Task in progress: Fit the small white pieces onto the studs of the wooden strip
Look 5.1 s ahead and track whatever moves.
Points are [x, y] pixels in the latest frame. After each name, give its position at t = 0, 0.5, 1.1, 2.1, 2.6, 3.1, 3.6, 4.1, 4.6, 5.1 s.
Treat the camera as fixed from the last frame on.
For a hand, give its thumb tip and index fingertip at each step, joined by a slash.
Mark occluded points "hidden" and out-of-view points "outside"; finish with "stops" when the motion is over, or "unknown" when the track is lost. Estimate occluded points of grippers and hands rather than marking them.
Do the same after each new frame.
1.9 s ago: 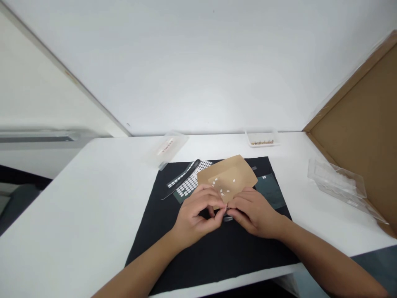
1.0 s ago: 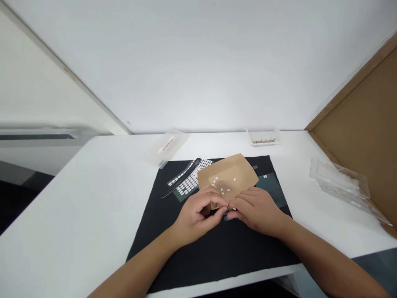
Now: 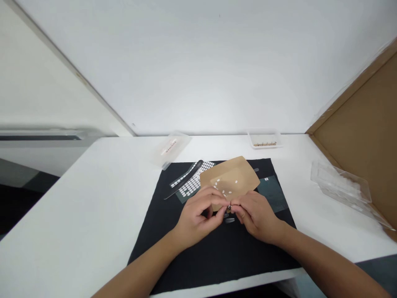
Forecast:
left hand: [225, 206]/[231, 206] [225, 205]/[231, 204] [226, 205]/[230, 206] [226, 207]/[227, 209] [227, 208]/[228, 208] [228, 211]/[230, 208] [228, 207]/[229, 209] [228, 209]/[228, 211] [230, 209]/[228, 213] [228, 211]/[227, 214]
right hand: [232, 207]/[233, 216] [233, 206]/[230, 209] [232, 206]/[230, 210] [229, 208]/[235, 221] [230, 207]/[233, 221] [231, 209]/[233, 222] [230, 209]/[234, 219] [229, 211]/[229, 204] [234, 207]/[232, 211] [233, 207]/[232, 208]

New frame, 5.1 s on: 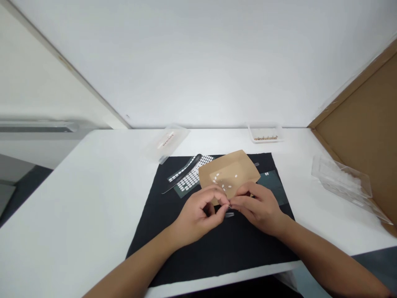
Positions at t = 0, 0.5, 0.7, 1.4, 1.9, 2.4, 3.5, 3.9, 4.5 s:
small metal stud with white tip: [230, 205] [229, 204] [229, 204] [231, 205] [250, 190] [249, 193] [243, 195] stops
left hand: [227, 206]/[226, 209] [226, 204]/[225, 209] [225, 204]/[225, 208] [220, 199]/[222, 204] [213, 188]/[218, 187] [220, 200]/[220, 201] [228, 207]/[227, 202] [229, 208]/[228, 205] [229, 207]/[229, 207]
right hand: [232, 202]/[231, 203] [233, 200]/[231, 203] [234, 201]/[230, 206] [232, 206]/[230, 207] [252, 191]/[251, 191] [249, 197]/[251, 196] [242, 197]/[244, 195] [246, 196]/[244, 196] [246, 198]/[246, 194]

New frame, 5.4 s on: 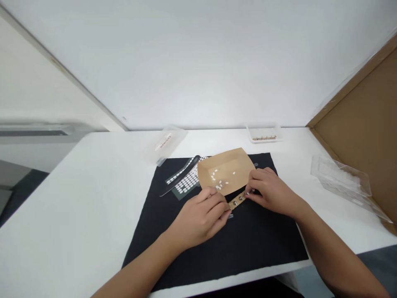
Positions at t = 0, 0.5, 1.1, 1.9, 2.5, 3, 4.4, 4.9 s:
small metal stud with white tip: [246, 194] [248, 197] [250, 197] [246, 218] [244, 218] [238, 215] [233, 213] [231, 214]
left hand: [229, 210]/[230, 211] [229, 212]/[232, 214] [228, 210]/[231, 213] [221, 205]/[225, 204] [223, 205]/[228, 206] [230, 220]/[239, 215] [233, 216]/[233, 214] [229, 211]/[231, 214]
right hand: [248, 194]/[249, 195] [250, 196]/[253, 199] [251, 197]/[250, 199] [249, 209]/[245, 211] [245, 216]/[248, 218] [243, 218]/[241, 219] [234, 219]/[229, 210] [230, 219]/[228, 208]

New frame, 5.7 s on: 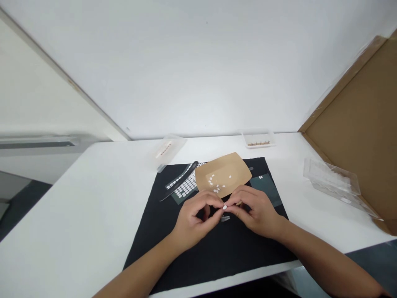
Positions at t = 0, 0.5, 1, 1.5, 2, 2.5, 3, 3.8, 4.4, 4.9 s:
small metal stud with white tip: [225, 208] [225, 207] [227, 207] [226, 207] [225, 206] [223, 210] [223, 210] [225, 208] [225, 211] [224, 218]
left hand: [222, 209]/[224, 209] [223, 209]/[226, 207] [222, 208]/[225, 209] [221, 205]/[224, 205] [219, 205]/[224, 206] [222, 209]/[222, 212] [222, 208]/[222, 211] [220, 206]/[225, 208] [224, 211]/[223, 213] [225, 221]/[220, 221]
right hand: [227, 209]/[226, 209] [229, 208]/[228, 208] [228, 211]/[226, 208] [225, 213]/[228, 211] [226, 211]/[229, 212] [225, 214]/[227, 215] [227, 210]/[228, 219] [228, 209]/[227, 218] [227, 213]/[228, 217] [226, 217]/[232, 220]

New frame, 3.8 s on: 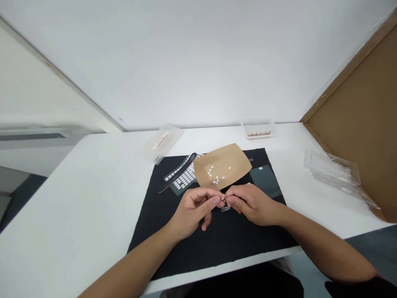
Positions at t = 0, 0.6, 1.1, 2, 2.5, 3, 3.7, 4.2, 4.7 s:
small metal stud with white tip: [224, 199] [224, 202] [224, 209] [224, 208] [224, 206] [223, 211] [224, 204] [224, 200] [224, 200]
left hand: [220, 197]/[224, 199] [223, 202]/[222, 203] [225, 212]/[220, 211] [225, 212]/[219, 211] [221, 206]/[228, 205] [221, 212]/[224, 211] [222, 207]/[223, 205] [220, 202]/[224, 201] [219, 199]/[223, 200]
right hand: [227, 200]/[226, 209] [226, 204]/[227, 207] [225, 208]/[231, 210] [225, 212]/[231, 209] [223, 211]/[232, 208] [225, 215]/[232, 211] [225, 211]/[233, 207] [223, 208]/[231, 206] [223, 206]/[230, 206]

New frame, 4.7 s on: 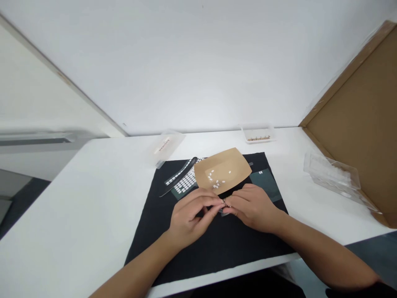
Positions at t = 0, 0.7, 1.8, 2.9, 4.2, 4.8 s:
left hand: [219, 203]/[224, 204] [220, 206]/[225, 205] [220, 203]/[223, 203] [219, 206]/[217, 213] [219, 205]/[222, 208] [219, 206]/[221, 209]
right hand: [223, 210]/[231, 211] [227, 202]/[236, 222] [223, 203]/[232, 224] [219, 216]/[228, 226] [221, 211]/[231, 226] [220, 214]/[231, 226]

